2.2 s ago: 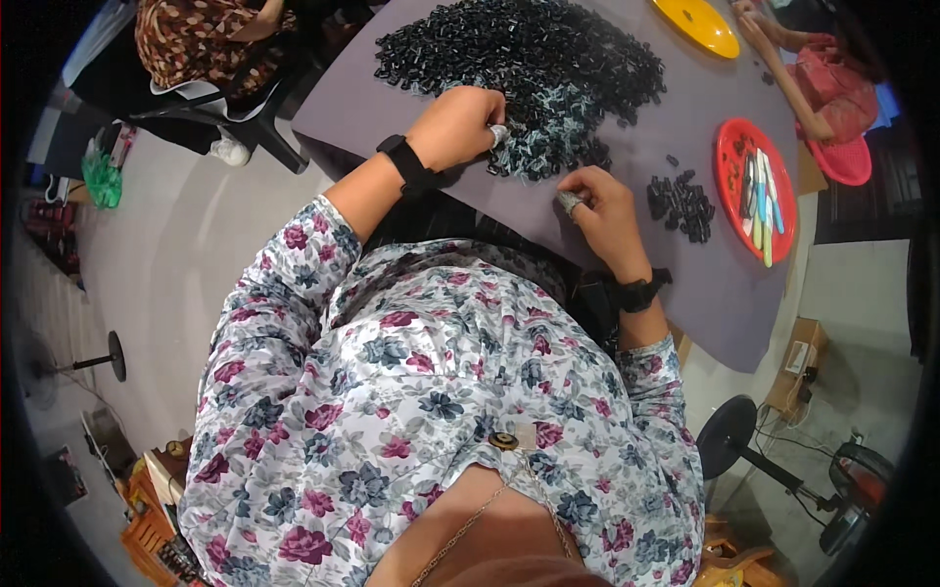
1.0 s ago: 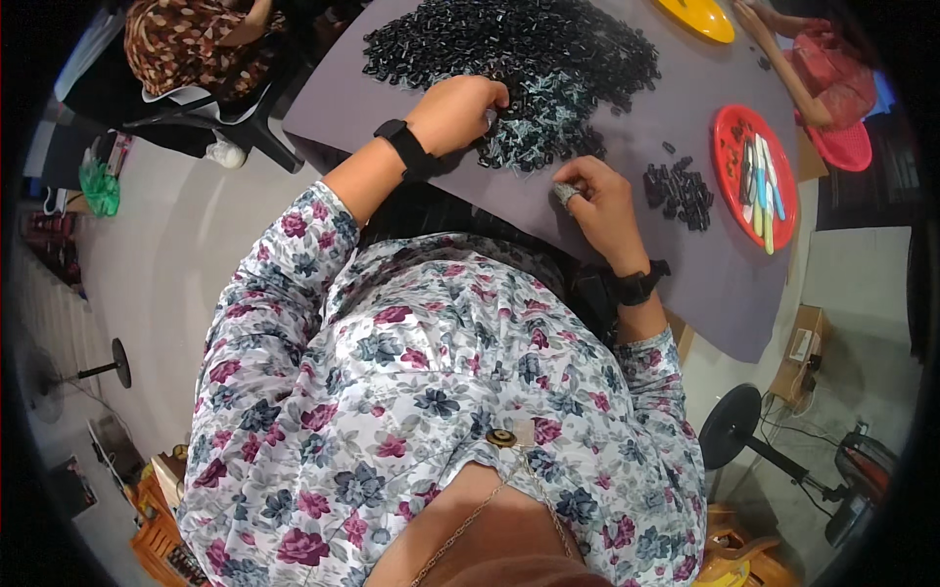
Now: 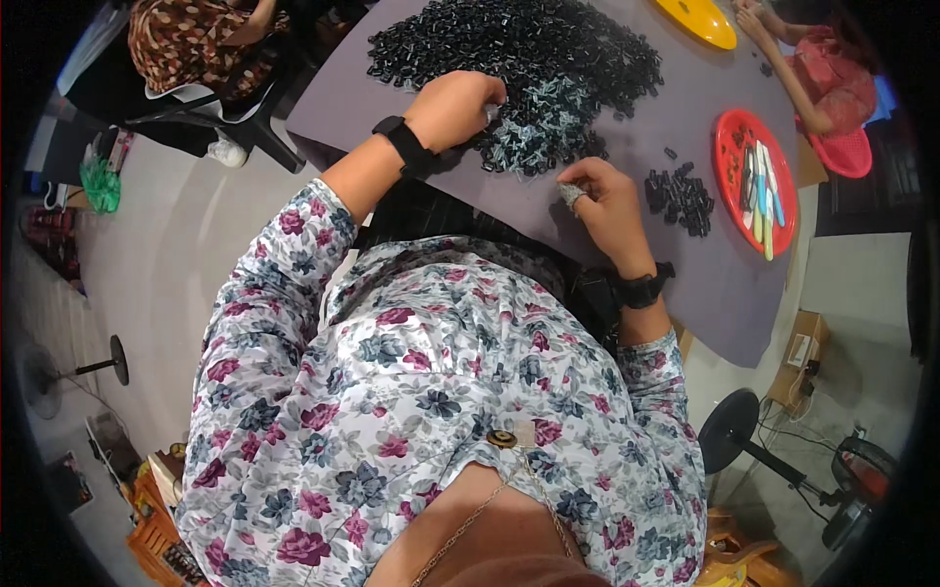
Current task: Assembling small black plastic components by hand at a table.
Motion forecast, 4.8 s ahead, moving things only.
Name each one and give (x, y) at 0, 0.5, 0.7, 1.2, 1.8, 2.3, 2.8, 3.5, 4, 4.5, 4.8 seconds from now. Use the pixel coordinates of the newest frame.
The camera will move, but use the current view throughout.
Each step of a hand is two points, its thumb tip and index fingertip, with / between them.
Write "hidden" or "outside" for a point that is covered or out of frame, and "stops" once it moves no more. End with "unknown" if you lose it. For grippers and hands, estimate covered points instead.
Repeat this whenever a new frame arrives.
left hand: (478, 109)/(495, 98) (483, 111)/(501, 99) (481, 113)/(496, 101) (490, 112)/(509, 99) (475, 103)/(492, 94) (485, 111)/(502, 104) (498, 125)/(502, 121) (524, 153)/(528, 150) (523, 149)/(536, 147) (498, 132)/(510, 127) (496, 134)/(507, 131)
right hand: (572, 193)/(565, 179) (570, 188)/(562, 175) (572, 190)/(564, 177) (562, 191)/(556, 179) (565, 192)/(558, 181) (559, 192)/(555, 182) (553, 164)/(546, 155) (554, 163)/(542, 143) (556, 155)/(544, 129) (561, 162)/(548, 148) (551, 168)/(541, 150)

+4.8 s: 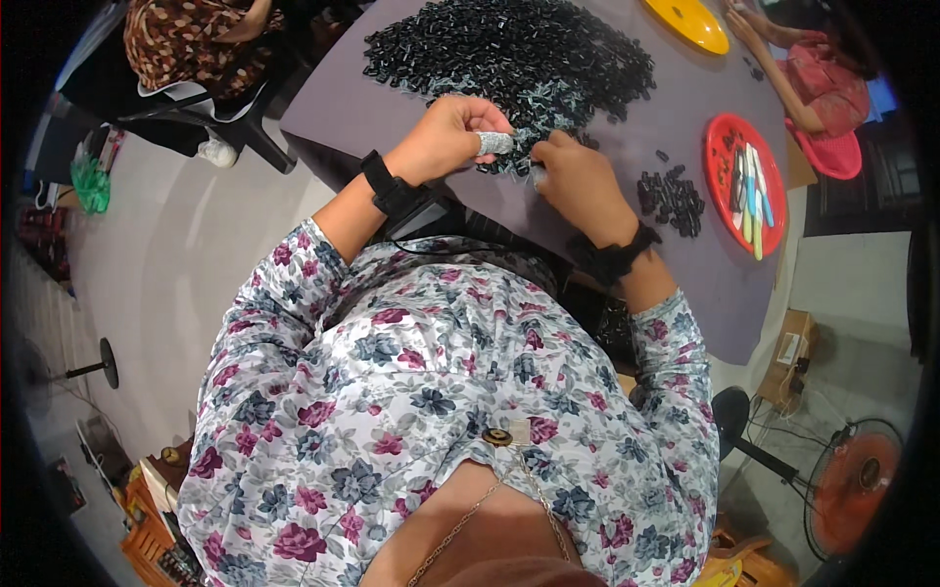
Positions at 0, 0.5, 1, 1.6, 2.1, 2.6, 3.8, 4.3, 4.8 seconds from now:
small black plastic piece: hidden (543, 156) (534, 157) (535, 158) (548, 155) (539, 160) (528, 169) (521, 159) hidden
left hand: (497, 139)/(507, 136) (506, 157)/(528, 149) (507, 161)/(526, 154) (520, 158)/(527, 156) (518, 154)/(527, 151) (523, 163)/(533, 159) (517, 177)/(540, 153) (503, 189)/(540, 160) (494, 226)/(541, 198)
right hand: (549, 173)/(539, 155) (560, 156)/(548, 144) (553, 170)/(534, 150) (556, 174)/(541, 149) (562, 154)/(554, 141) (555, 164)/(550, 155) (536, 199)/(532, 175) (531, 199)/(530, 179) (519, 245)/(518, 225)

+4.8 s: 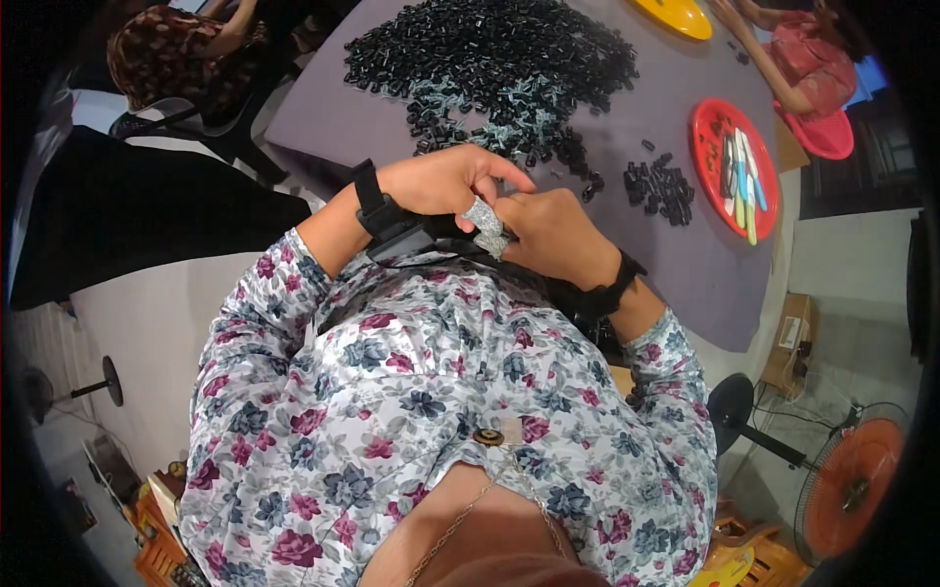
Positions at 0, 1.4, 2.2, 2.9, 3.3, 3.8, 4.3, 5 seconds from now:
left hand: (480, 227)/(527, 195) (496, 163)/(516, 152) (519, 169)/(538, 162) (524, 169)/(544, 163) (506, 164)/(521, 153) (473, 146)/(486, 141) (459, 143)/(471, 141) (483, 155)/(508, 146)
right hand: (506, 244)/(504, 224) (596, 179)/(599, 167) (589, 176)/(584, 157) (602, 185)/(596, 170) (602, 185)/(594, 169) (579, 171)/(571, 161) (557, 159)/(550, 148) (524, 161)/(514, 150)

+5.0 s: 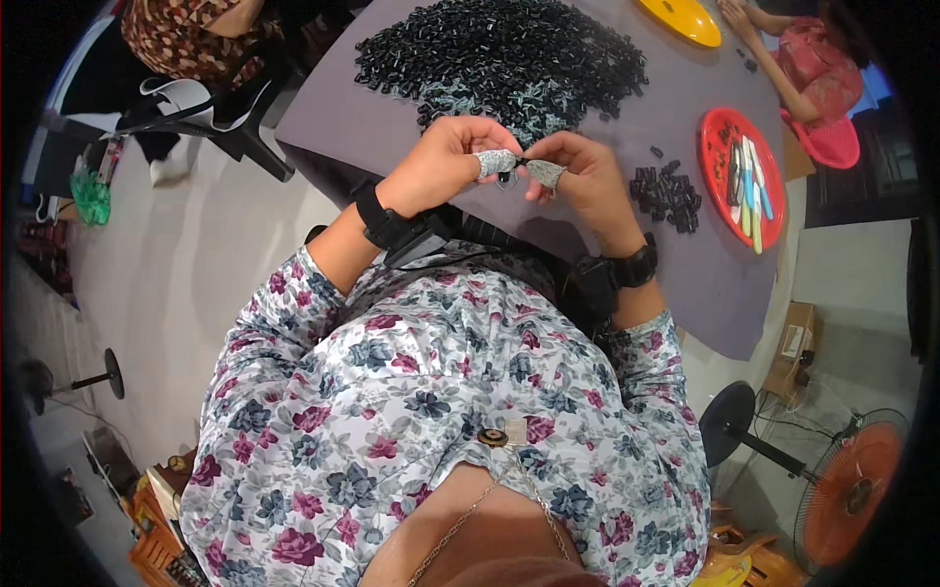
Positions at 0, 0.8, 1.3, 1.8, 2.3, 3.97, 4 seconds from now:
left hand: (495, 161)/(520, 153) (507, 164)/(520, 158) (507, 158)/(521, 157) (509, 158)/(522, 154) (519, 153)/(532, 144) (498, 141)/(509, 142) (500, 140)/(509, 142)

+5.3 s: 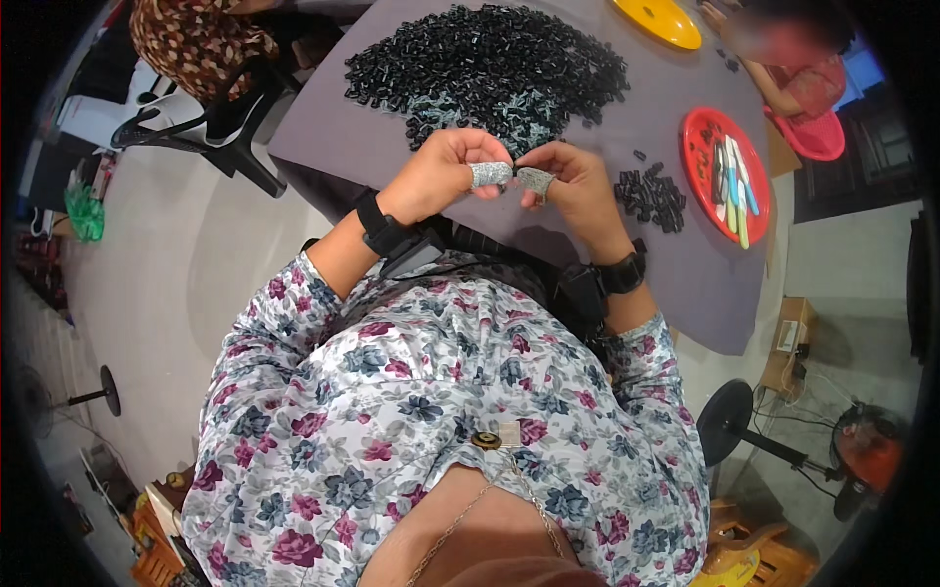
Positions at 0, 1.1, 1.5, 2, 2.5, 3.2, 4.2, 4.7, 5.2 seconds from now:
left hand: (496, 172)/(507, 163) (501, 146)/(515, 126) (497, 174)/(521, 154) (501, 183)/(528, 167) (567, 184)/(584, 179) (529, 177)/(547, 164) (467, 172)/(490, 165) (468, 175)/(489, 166) (480, 185)/(500, 178)
right hand: (530, 174)/(518, 162) (520, 168)/(513, 139) (519, 188)/(523, 174) (632, 191)/(637, 173) (617, 198)/(611, 180) (590, 194)/(593, 181) (530, 186)/(523, 179) (543, 182)/(539, 178) (529, 194)/(521, 179)

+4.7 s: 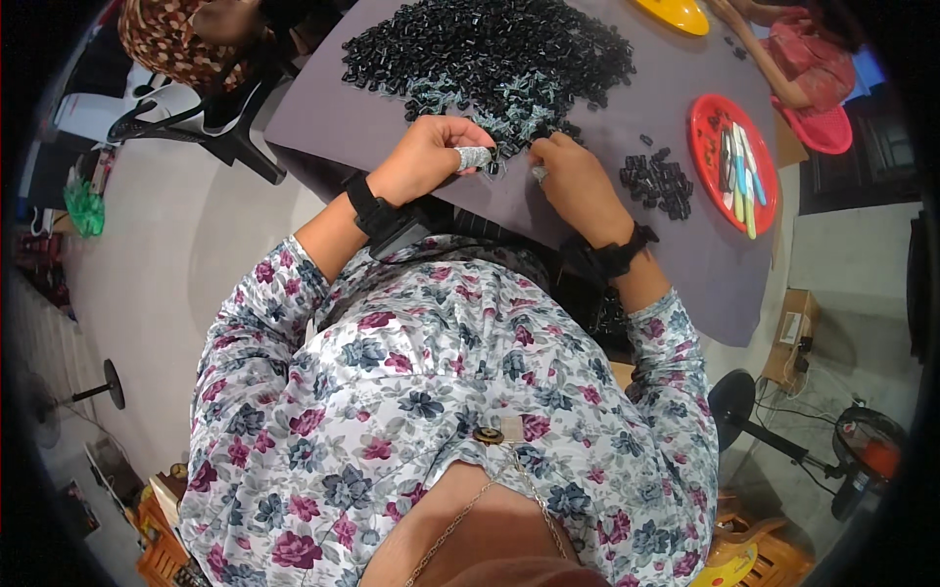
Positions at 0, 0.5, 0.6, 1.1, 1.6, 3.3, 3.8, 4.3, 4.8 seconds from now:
small black plastic piece: hidden hidden hidden hidden hidden hidden (553, 151) (537, 163) (534, 153)
left hand: (469, 158)/(491, 148) (482, 167)/(503, 160) (486, 168)/(506, 161) (499, 171)/(507, 167) (499, 172)/(507, 168) (484, 170)/(495, 168) (501, 168)/(505, 165) stops
right hand: (546, 165)/(543, 161) (532, 177)/(525, 161) (530, 174)/(519, 157) (533, 175)/(523, 146) (531, 177)/(524, 150) (602, 147)/(601, 131) (571, 164)/(558, 149) (545, 174)/(536, 162) (549, 161)/(538, 153)

